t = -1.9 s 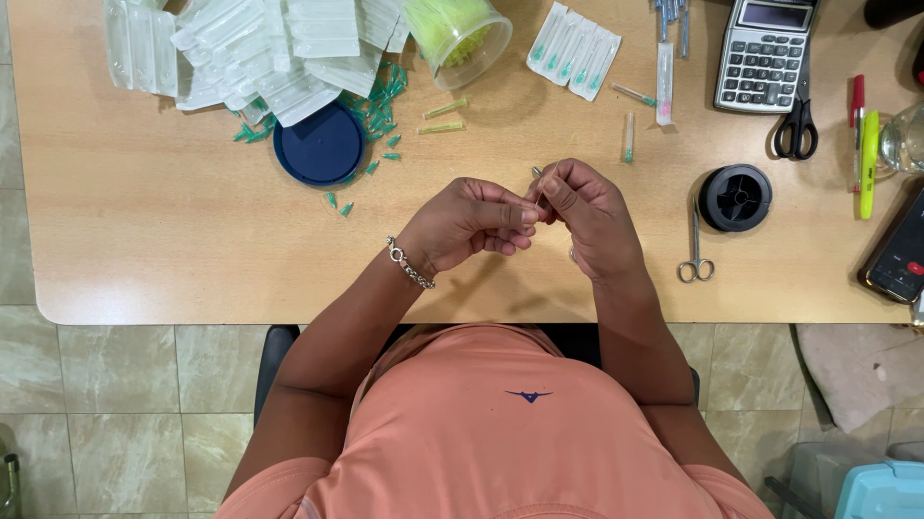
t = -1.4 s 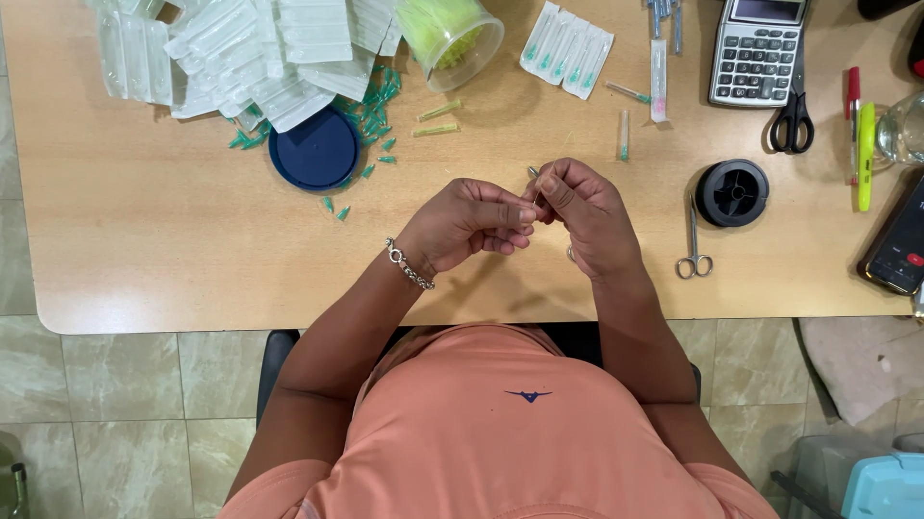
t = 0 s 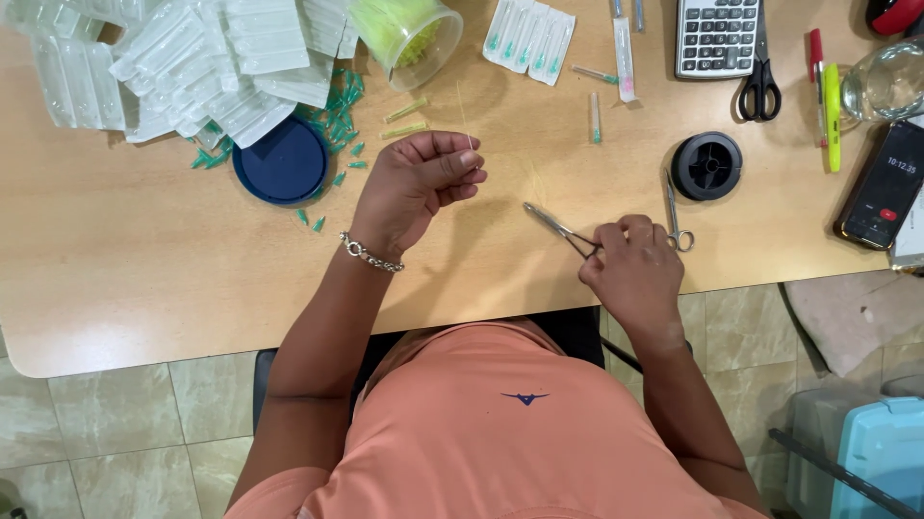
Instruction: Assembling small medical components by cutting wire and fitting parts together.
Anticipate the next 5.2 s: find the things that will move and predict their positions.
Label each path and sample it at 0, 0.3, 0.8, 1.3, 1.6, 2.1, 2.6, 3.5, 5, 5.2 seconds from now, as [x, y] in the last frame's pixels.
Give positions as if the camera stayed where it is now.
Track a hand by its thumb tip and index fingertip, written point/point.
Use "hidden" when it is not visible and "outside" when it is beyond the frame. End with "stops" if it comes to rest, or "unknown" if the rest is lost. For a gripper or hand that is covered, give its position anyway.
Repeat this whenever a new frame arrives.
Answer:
curved steel forceps: [566, 234] [570, 219] [583, 220] [531, 221] [533, 219] [537, 220] [538, 222] [530, 237] [530, 221] [529, 219]
thin needle with yellowish thread: [471, 143] [475, 146] [479, 148] [524, 188] [529, 192] [529, 190] [531, 189] [504, 162] [520, 188] [519, 186]
left hand: [472, 156]/[473, 143] [476, 157]/[476, 148] [481, 161]/[482, 151] [518, 199]/[514, 183] [523, 203]/[524, 185] [519, 200]/[523, 183] [517, 198]/[522, 182] [506, 177]/[507, 164] [516, 194]/[515, 184] [512, 194]/[513, 180]
right hand: [596, 258]/[602, 235] [589, 259]/[597, 220] [598, 260]/[613, 234] [571, 279]/[514, 263] [588, 273]/[516, 266] [589, 270]/[526, 275] [552, 270]/[538, 282] [581, 285]/[509, 280] [578, 253]/[529, 274] [554, 256]/[532, 277]

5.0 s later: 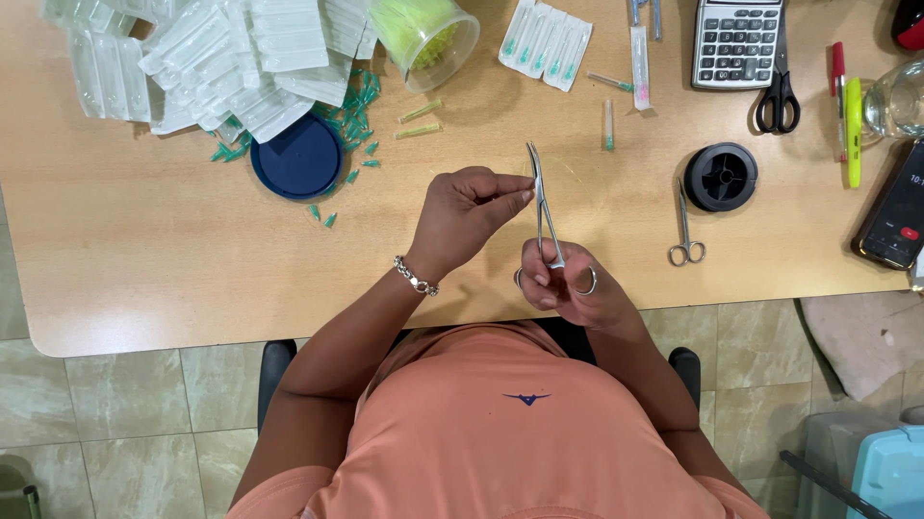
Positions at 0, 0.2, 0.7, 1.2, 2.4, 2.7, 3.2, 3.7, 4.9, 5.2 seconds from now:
curved steel forceps: [544, 221] [543, 219] [545, 220] [549, 222] [642, 256] [643, 227] [640, 220] stops
thin needle with yellowish thread: [536, 189] [534, 188] [533, 189] [538, 192] [522, 173] [525, 192] [537, 206] [482, 138] [470, 152] [504, 145]
left hand: [531, 195]/[531, 185] [527, 195]/[529, 181] [523, 198]/[529, 180] [526, 202]/[533, 182] [518, 178]/[516, 172] [518, 200]/[519, 186] [523, 209]/[527, 198] [466, 149]/[471, 139] [461, 135]/[463, 111] [489, 170]/[498, 149]
right hand: [591, 256]/[541, 276] [567, 258]/[544, 279] [592, 251]/[546, 281] [602, 251]/[550, 283] [625, 314]/[647, 285] [625, 270]/[665, 250] [556, 212]/[548, 213] [509, 140]/[504, 147] [473, 156]/[478, 159] [503, 132]/[505, 137]

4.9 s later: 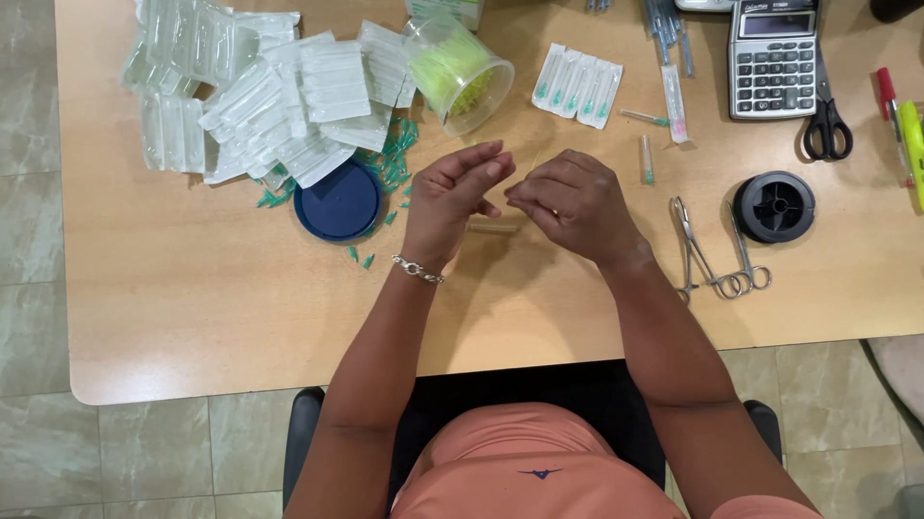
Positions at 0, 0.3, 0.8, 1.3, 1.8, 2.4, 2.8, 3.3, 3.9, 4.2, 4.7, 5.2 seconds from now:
thin needle with yellowish thread: [508, 187] [544, 178] [541, 182] [538, 184] [530, 174] [519, 172] [541, 180] [516, 165] [497, 157] [518, 164] [524, 171] [521, 178]
left hand: [499, 171]/[500, 149] [529, 205]/[536, 184] [529, 206]/[536, 179] [526, 202]/[534, 181] [522, 190]/[525, 166] [515, 180]/[513, 155] [528, 207]/[533, 185] [514, 178]/[511, 157] [495, 171]/[499, 147] [514, 180]/[510, 165] [513, 184]/[530, 171] [516, 198]/[489, 169]
right hand: [512, 190]/[517, 193] [543, 164]/[545, 170] [542, 172]/[542, 179] [542, 171]/[545, 180] [533, 178]/[537, 186] [527, 180]/[529, 191] [545, 163]/[549, 170] [535, 174]/[530, 184] [543, 169]/[539, 178] [529, 177]/[529, 185] [527, 182]/[532, 178] [531, 180]/[535, 173]

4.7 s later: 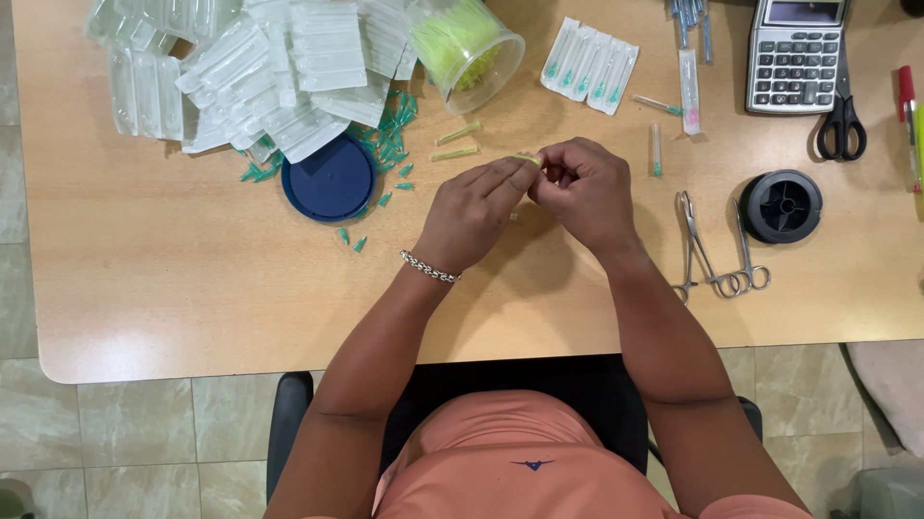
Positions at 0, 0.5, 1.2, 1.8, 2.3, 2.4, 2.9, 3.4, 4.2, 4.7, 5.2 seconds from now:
thin needle with yellowish thread: [531, 159] [528, 167] [521, 210] [531, 173] [530, 182] [530, 185] [534, 187] [519, 179] [542, 162] [533, 170] [524, 177]
translucent yellow needle cap: [502, 217] [502, 217] [502, 217] [502, 217] [502, 217] [502, 217] [502, 217] [502, 217] [510, 193] [514, 177] [516, 180]
left hand: [519, 172]/[539, 160] [521, 187]/[495, 155] [518, 218]/[493, 152] [533, 191]/[516, 151] [528, 187]/[513, 154] [528, 188]/[513, 153] [532, 191]/[514, 159] [517, 188]/[502, 153] [505, 222]/[501, 215] [513, 183]/[519, 175] [518, 180]/[526, 174]
right hand: [533, 171]/[539, 166] [538, 170]/[543, 162] [527, 214]/[527, 208] [544, 170]/[541, 175] [537, 173]/[535, 177] [533, 176]/[533, 176] [530, 190]/[511, 160] [522, 184]/[519, 176] [553, 154]/[554, 159] [547, 160]/[546, 166] [537, 166]/[535, 174]

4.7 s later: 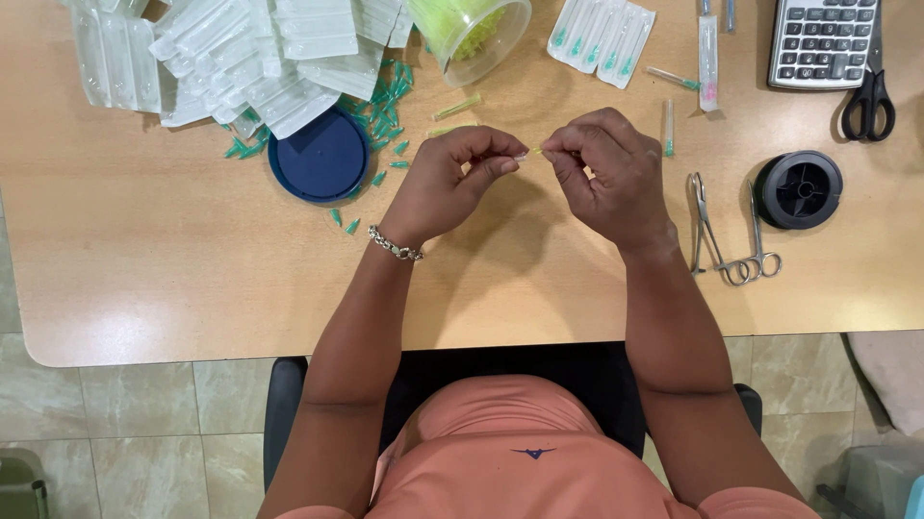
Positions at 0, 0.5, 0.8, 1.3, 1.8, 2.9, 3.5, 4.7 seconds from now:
thin needle with yellowish thread: [537, 150] [528, 157] [526, 157] [529, 155] [532, 154] [538, 165] stops
translucent yellow needle cap: [517, 157] [519, 160] [520, 160] [521, 159] [522, 158] [533, 168] [535, 172] [534, 163]
left hand: [516, 163]/[521, 155] [520, 161]/[529, 154] [521, 159]/[528, 154] [521, 167]/[528, 162] [514, 160]/[527, 148] [529, 175]/[530, 169] [534, 177]/[534, 172] [531, 160]/[535, 145]
right hand: [553, 139]/[551, 145] [542, 146]/[540, 154] [533, 149]/[535, 154] [516, 173]/[522, 161] [534, 160]/[535, 137] [535, 178]/[542, 157] [539, 178]/[547, 165] [544, 164]/[549, 157]

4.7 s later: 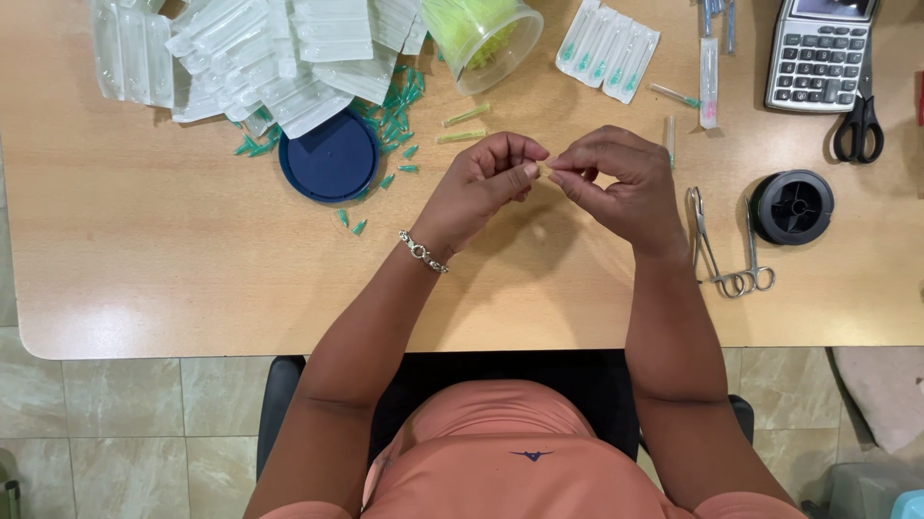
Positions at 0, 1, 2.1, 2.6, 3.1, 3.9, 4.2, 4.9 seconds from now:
black spool of nylon line: [791, 208] [791, 208] [791, 208] [791, 208] [795, 200] [792, 216] [806, 186] [707, 125]
translucent yellow needle cap: [540, 170] hidden hidden hidden [548, 169] [467, 155] stops
bare needle with green hub: [677, 97] [677, 97] [535, 168] [584, 194] [588, 208] stops
left hand: [537, 168]/[541, 153] [482, 136]/[476, 129] [533, 163]/[532, 146] [535, 179]/[537, 163] [536, 189]/[535, 169] [670, 292]/[675, 126] [646, 224]/[658, 219] [574, 201]/[586, 199]
right hand: [549, 172]/[555, 164] [604, 121]/[591, 112] [541, 159]/[543, 155] [597, 205]/[601, 201] [758, 194]/[848, 176] [884, 265]/[848, 143] outside/[814, 73] [780, 94]/[703, 31]

